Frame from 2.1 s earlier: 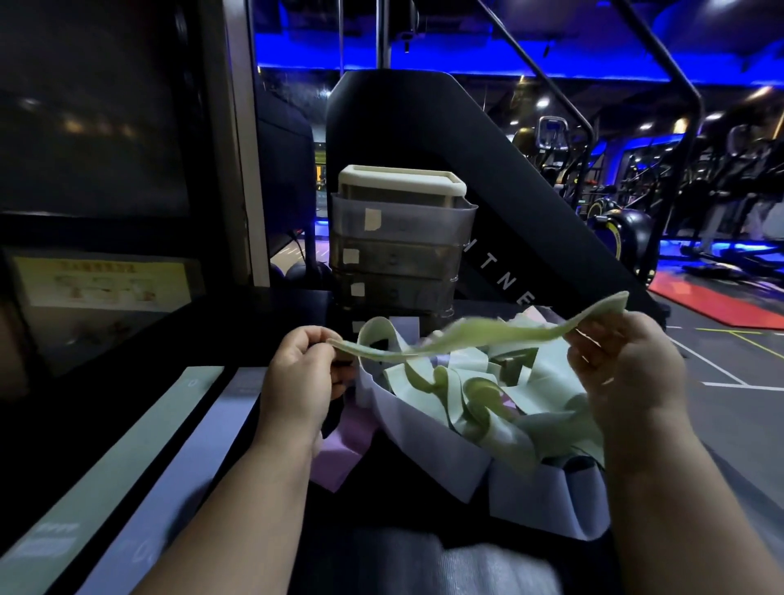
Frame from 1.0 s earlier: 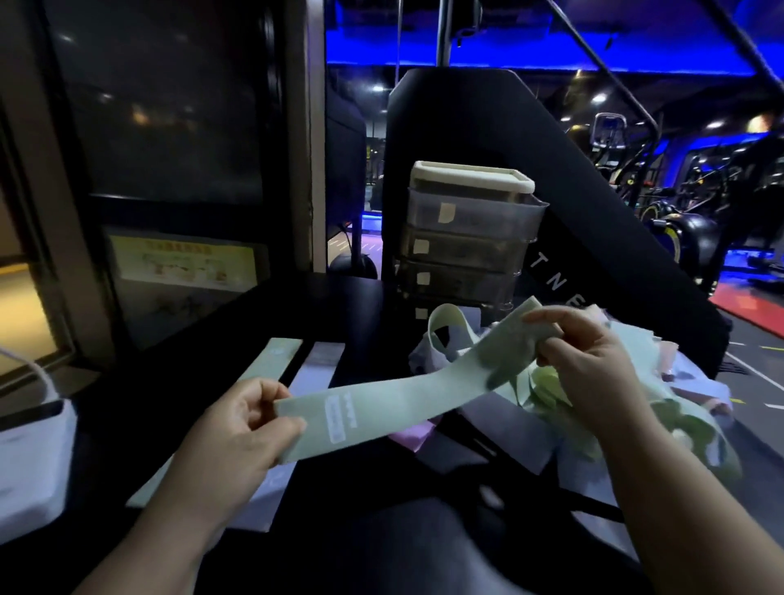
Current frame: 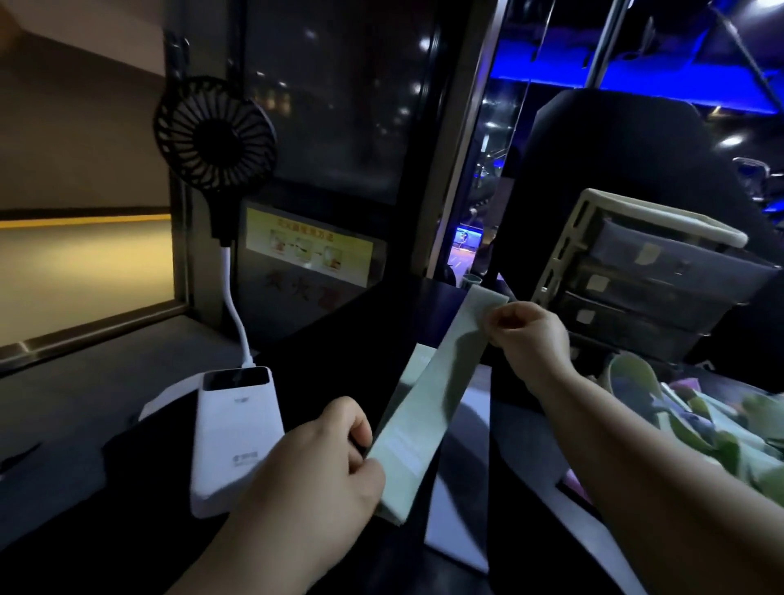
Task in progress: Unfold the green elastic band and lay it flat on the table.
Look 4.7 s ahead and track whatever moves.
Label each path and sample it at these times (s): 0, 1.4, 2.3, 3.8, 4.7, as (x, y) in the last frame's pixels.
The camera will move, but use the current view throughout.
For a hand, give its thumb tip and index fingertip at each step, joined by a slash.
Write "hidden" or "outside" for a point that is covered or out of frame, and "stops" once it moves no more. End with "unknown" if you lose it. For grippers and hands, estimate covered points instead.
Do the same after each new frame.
green elastic band: (439, 390) (404, 416) (409, 413) stops
left hand: (378, 443)/(367, 435) (361, 444)/(356, 449) (382, 431)/(370, 425) outside/(773, 446) outside
right hand: (482, 321)/(488, 322) (437, 353)/(433, 353) (448, 344)/(444, 345) outside outside

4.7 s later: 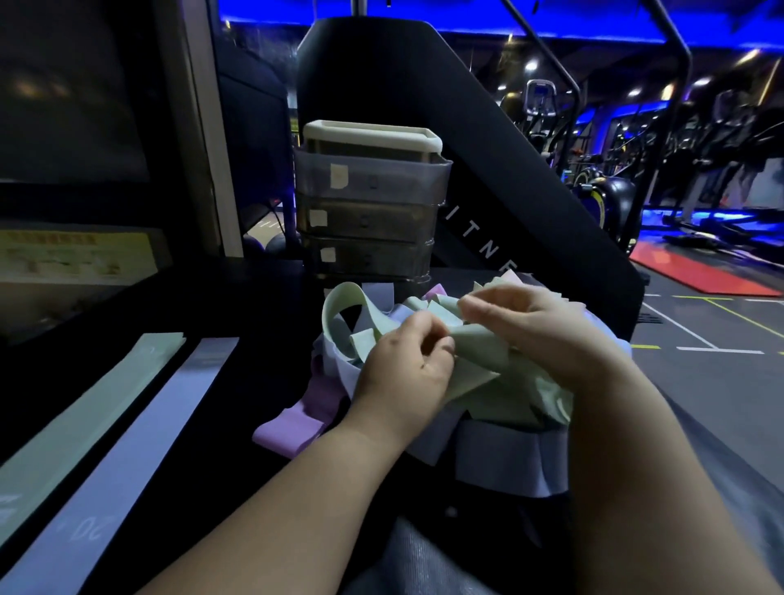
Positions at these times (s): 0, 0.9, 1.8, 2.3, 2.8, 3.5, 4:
green elastic band: (480, 356) (416, 315) (402, 292) (430, 309) (425, 301) (424, 301) (404, 296)
left hand: (446, 339)/(448, 344) (362, 301)/(362, 293) (289, 261)/(312, 274) (349, 303)/(351, 289) (316, 266)/(308, 277) (322, 291)/(299, 278) (279, 270)/(274, 279)
right hand: (457, 300)/(454, 311) (458, 304)/(468, 316) (462, 310)/(469, 276) (485, 263)/(489, 275) (522, 249)/(513, 262) (517, 249)/(532, 246) (522, 264)/(515, 257)

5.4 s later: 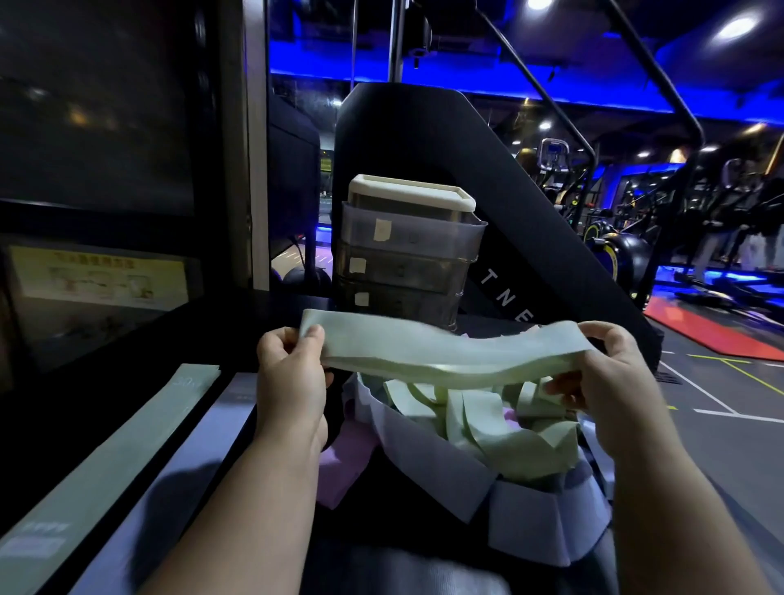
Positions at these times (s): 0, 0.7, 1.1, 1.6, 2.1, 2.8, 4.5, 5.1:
green elastic band: (443, 352) (445, 353) (469, 342) (476, 328) (463, 345) (287, 410) hidden hidden
left hand: (310, 321)/(306, 329) (307, 332)/(306, 326) (339, 362)/(346, 316) (338, 328)/(347, 324) (327, 327)/(329, 322) (117, 475)/(113, 449) unknown
right hand: (573, 353)/(567, 327) (544, 372)/(539, 327) (580, 330)/(581, 324) (592, 332)/(591, 316) (577, 320)/(585, 317) (424, 334)/(437, 322) unknown

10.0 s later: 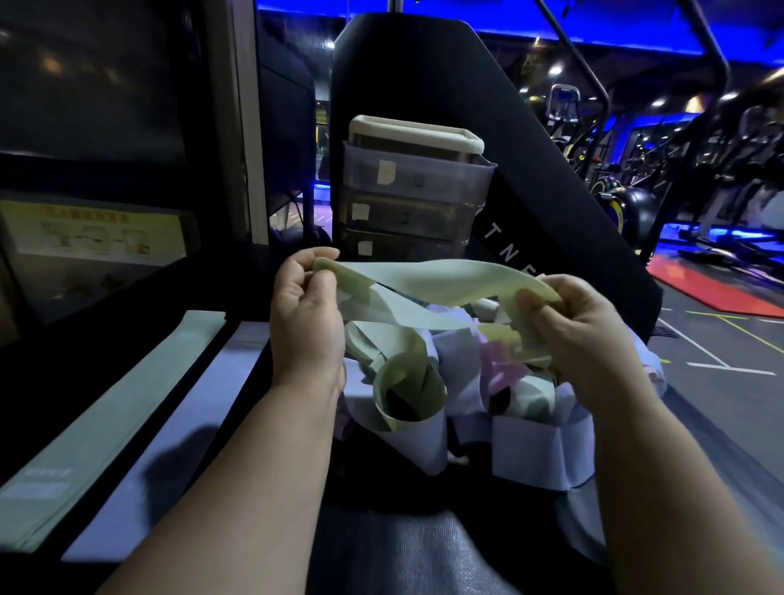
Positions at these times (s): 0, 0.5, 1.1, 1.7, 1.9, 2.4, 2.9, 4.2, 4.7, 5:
green elastic band: (439, 288) (418, 314) (419, 318) (435, 315) (435, 315) (431, 319) (443, 320) (277, 418) (151, 384) (97, 382)
left hand: (326, 273)/(339, 254) (308, 278)/(311, 261) (299, 291)/(304, 272) (300, 286)/(303, 271) (297, 279)/(294, 269) (291, 281)/(291, 273) (309, 281)/(309, 271) (135, 422)/(121, 416) outside/(10, 467) outside
right hand: (519, 296)/(518, 297) (476, 370)/(503, 314) (527, 324)/(531, 321) (561, 294)/(547, 291) (551, 302)/(550, 306) (532, 308)/(543, 315) (564, 318)/(557, 292) (444, 321)/(428, 310) (327, 279)/(328, 259) (253, 271)/(242, 268)

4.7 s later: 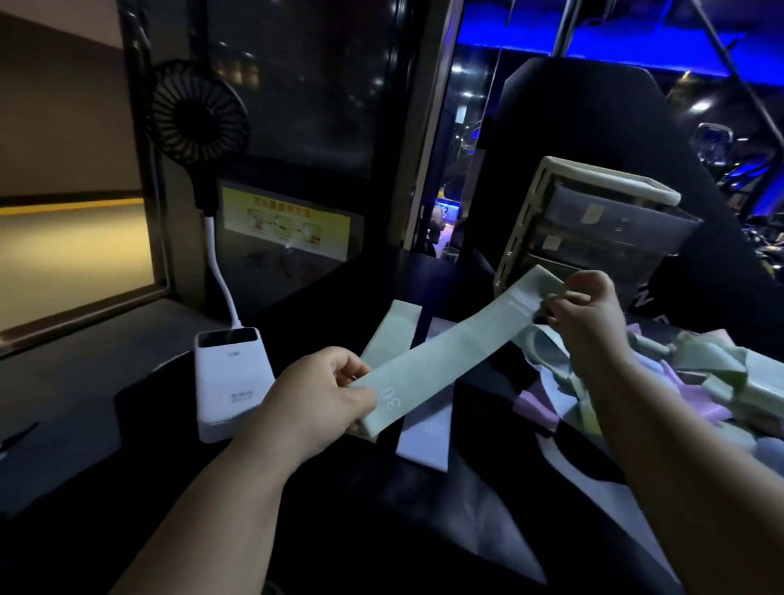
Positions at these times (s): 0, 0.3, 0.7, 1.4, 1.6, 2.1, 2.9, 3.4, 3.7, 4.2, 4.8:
green elastic band: (456, 352) (405, 343) (381, 353) (376, 365) stops
green elastic band: (602, 395) (602, 395) (602, 395) (602, 395) (602, 395) (602, 395) (602, 395) (602, 395) (604, 395) (617, 366) (672, 358)
left hand: (372, 400)/(378, 385) (348, 386)/(347, 385) (342, 380)/(337, 374) (343, 387)/(333, 383) (346, 389)/(334, 386) (345, 384)/(340, 377) (515, 383)/(496, 376) (610, 359)/(586, 361) (593, 385)/(603, 382) (606, 366)/(592, 345) (642, 390)/(630, 374)
right hand: (548, 298)/(564, 283) (473, 280)/(467, 276) (427, 306)/(415, 284) (412, 319)/(404, 301) (408, 318)/(400, 304) (409, 314)/(404, 304) (550, 322)/(538, 309) (617, 354)/(620, 363) (610, 373)/(618, 382) (630, 346)/(629, 363) (725, 300)/(713, 319)

